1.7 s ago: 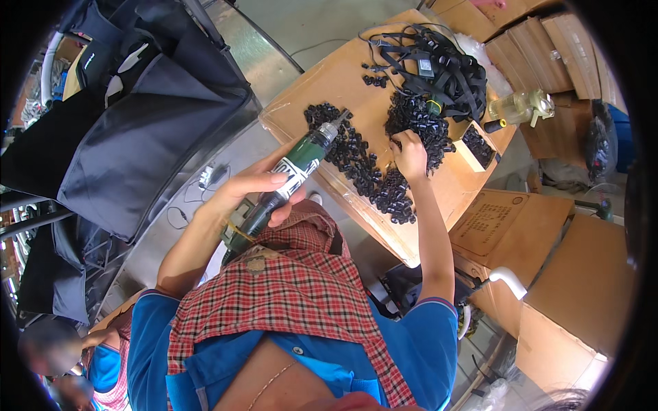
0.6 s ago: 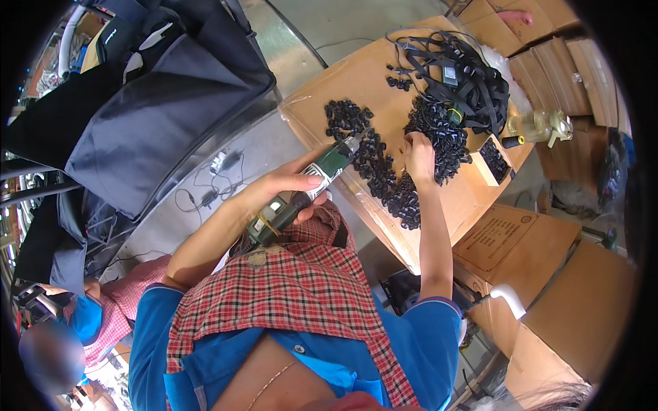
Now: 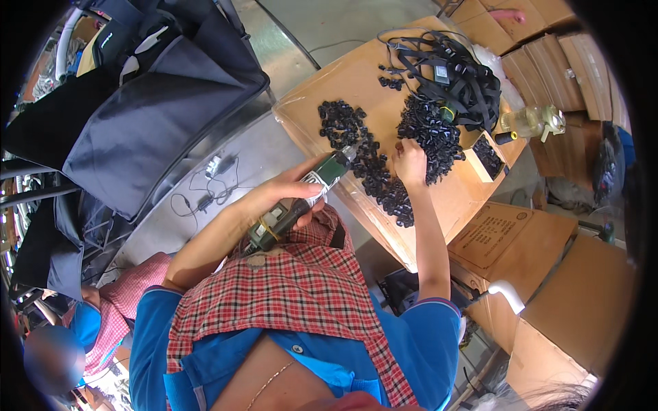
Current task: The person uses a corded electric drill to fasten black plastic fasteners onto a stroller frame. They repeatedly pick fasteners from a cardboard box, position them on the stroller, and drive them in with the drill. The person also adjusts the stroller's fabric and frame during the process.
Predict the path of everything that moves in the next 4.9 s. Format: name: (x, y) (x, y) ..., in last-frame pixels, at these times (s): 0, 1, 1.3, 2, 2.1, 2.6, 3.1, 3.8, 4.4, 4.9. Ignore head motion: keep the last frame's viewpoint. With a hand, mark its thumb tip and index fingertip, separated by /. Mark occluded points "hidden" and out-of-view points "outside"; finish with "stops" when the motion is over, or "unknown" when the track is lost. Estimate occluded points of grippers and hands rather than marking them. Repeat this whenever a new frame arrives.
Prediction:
green electric drill: (302, 197) (313, 199) (310, 198) (314, 189) (311, 188) (275, 177) (103, 231) (53, 188) (53, 173) (53, 176)
black stroller with white handles: (144, 108) (144, 108) (144, 108) (144, 108) (144, 108) (144, 108) (144, 108) (100, 68) (81, 85) (65, 102)
small black plastic clip: hidden hidden hidden hidden (407, 146) (380, 65) (99, 63) (38, 102) stops
small black screw: (398, 147) (380, 147) (378, 148) (394, 125) (392, 123) (361, 67) (67, 107) (24, 135) (25, 123) hidden
left hand: (319, 187)/(332, 159) (328, 208)/(339, 166) (323, 207)/(337, 164) (307, 197)/(341, 150) (307, 197)/(339, 148) (266, 203)/(306, 120) (93, 290)/(121, 142) (48, 206)/(50, 146) (49, 184)/(48, 136) (49, 186)/(47, 139)
right hand: (399, 148)/(397, 142) (391, 144)/(385, 144) (389, 141)/(379, 143) (405, 155)/(403, 151) (405, 155)/(403, 151) (380, 76)/(382, 57) (103, 79)/(104, 49) unknown

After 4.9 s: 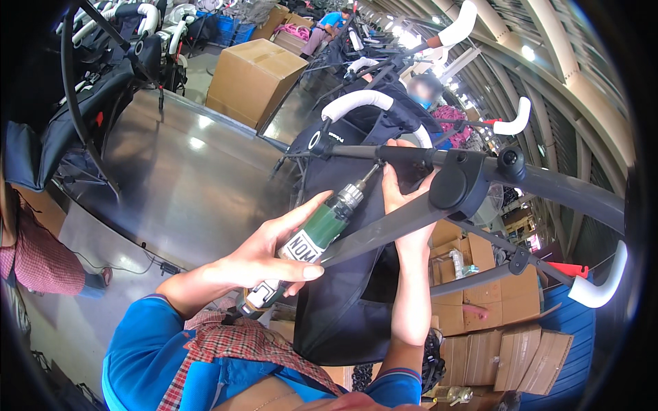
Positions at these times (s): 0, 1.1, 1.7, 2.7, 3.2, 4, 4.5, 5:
green electric drill: (303, 248) (267, 264) (222, 337) (249, 279) (260, 272) (274, 324) (328, 358) (362, 384)
black stroller with white handles: (370, 221) (393, 260) (315, 212) (103, 190) stops
black stroller with white handles: hidden hidden (408, 123) (408, 123) (401, 127) (398, 261) (372, 253) (372, 253)
left hand: (319, 275)/(329, 197) (266, 264)/(279, 226) (227, 314)/(229, 316) (258, 274)/(252, 270) (265, 268)/(258, 266) (283, 330)/(283, 317) (342, 362)/(333, 348) (374, 393)/(362, 375)
right hand: (393, 162)/(401, 145) (470, 238)/(484, 217) (344, 229)/(333, 228) (343, 181)/(339, 186) (354, 161)/(347, 169) (325, 304)/(334, 296) (372, 391)/(374, 390) (381, 387)/(380, 385)

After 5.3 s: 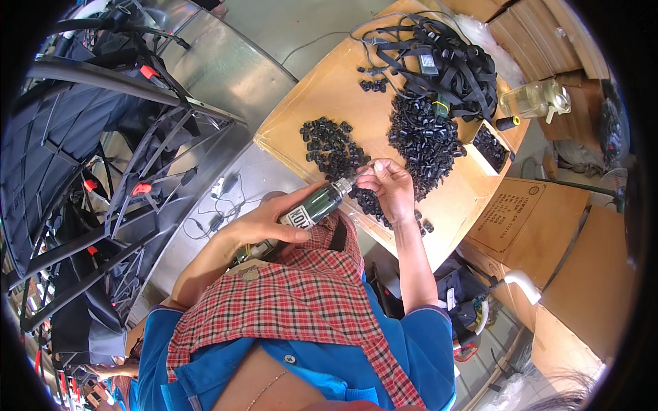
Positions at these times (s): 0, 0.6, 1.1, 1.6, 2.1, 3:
green electric drill: (298, 218) (297, 218) (291, 214) (273, 215) (172, 252) (115, 284)
black stroller with white handles: (87, 159) (87, 159) (87, 159) (87, 159) (87, 159) (86, 110)
small black plastic clip: hidden hidden (436, 138) (383, 116) (192, 123) (80, 224)
small black screw: (369, 167) (360, 169) (353, 157) (332, 140) (155, 161) (82, 226)
left hand: (311, 239)/(323, 181) (309, 238)/(319, 184) (301, 233)/(311, 179) (276, 232)/(294, 172) (169, 273)/(178, 195) (113, 306)/(109, 245)
right hand: (379, 163)/(369, 163) (367, 175)/(359, 177) (437, 138)/(439, 137) (383, 126)/(383, 111) (198, 130)/(190, 115) (89, 173)/(83, 154)

